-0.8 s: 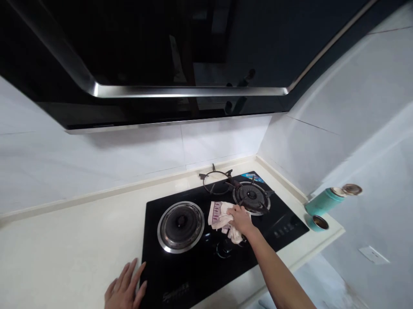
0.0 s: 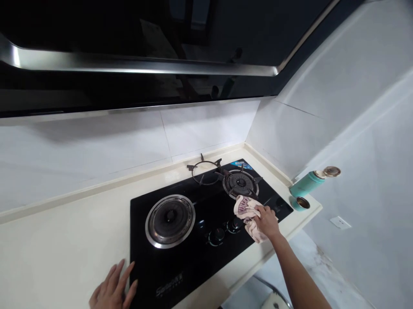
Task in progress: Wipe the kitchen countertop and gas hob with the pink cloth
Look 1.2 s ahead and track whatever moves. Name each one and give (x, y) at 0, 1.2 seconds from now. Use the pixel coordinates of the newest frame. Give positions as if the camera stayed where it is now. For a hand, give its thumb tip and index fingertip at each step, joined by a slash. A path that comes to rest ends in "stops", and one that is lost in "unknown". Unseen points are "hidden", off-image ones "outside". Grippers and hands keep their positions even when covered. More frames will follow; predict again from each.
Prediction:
pink cloth with purple trim: (251, 216) outside
right hand: (257, 216)/(255, 210) outside/(168, 300)

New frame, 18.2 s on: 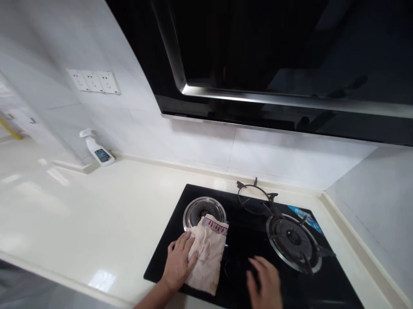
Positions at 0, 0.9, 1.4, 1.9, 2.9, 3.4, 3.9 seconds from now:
pink cloth with purple trim: (207, 252) (242, 230) (222, 227) (216, 191) (152, 224) (162, 218) (196, 188)
left hand: (194, 251)/(195, 238) (146, 228)/(151, 218) (148, 232)/(152, 220) (149, 235)/(153, 222) (136, 229)/(143, 223) (163, 228)/(166, 215) (198, 187)/(198, 185)

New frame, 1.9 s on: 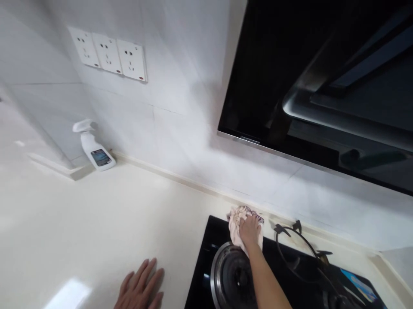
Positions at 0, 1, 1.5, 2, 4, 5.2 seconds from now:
pink cloth with purple trim: (245, 227) (165, 283) (177, 267) (223, 223) (132, 295) outside
left hand: (157, 294)/(164, 271) (143, 295)/(152, 279) (179, 285)/(183, 262) (227, 222)/(224, 217) (139, 302)/(146, 277) outside/(188, 299)
right hand: (242, 219)/(245, 215) (174, 295)/(176, 274) unknown

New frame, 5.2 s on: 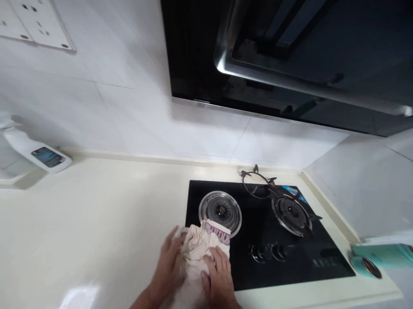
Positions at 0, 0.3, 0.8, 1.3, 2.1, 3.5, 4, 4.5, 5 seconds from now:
pink cloth with purple trim: (205, 250) (232, 250) (245, 226) (219, 190) (193, 207) (250, 259) (254, 222) (210, 282) (243, 269)
left hand: (177, 251)/(184, 238) (132, 233)/(132, 225) (131, 234)/(129, 226) stops
right hand: (204, 272)/(202, 259) (237, 249)/(238, 245) (243, 215)/(242, 207) (214, 191)/(208, 186) (178, 205)/(178, 198) (268, 250)/(273, 234) (240, 215)/(247, 210) (202, 308)/(199, 286) (258, 270)/(256, 251)

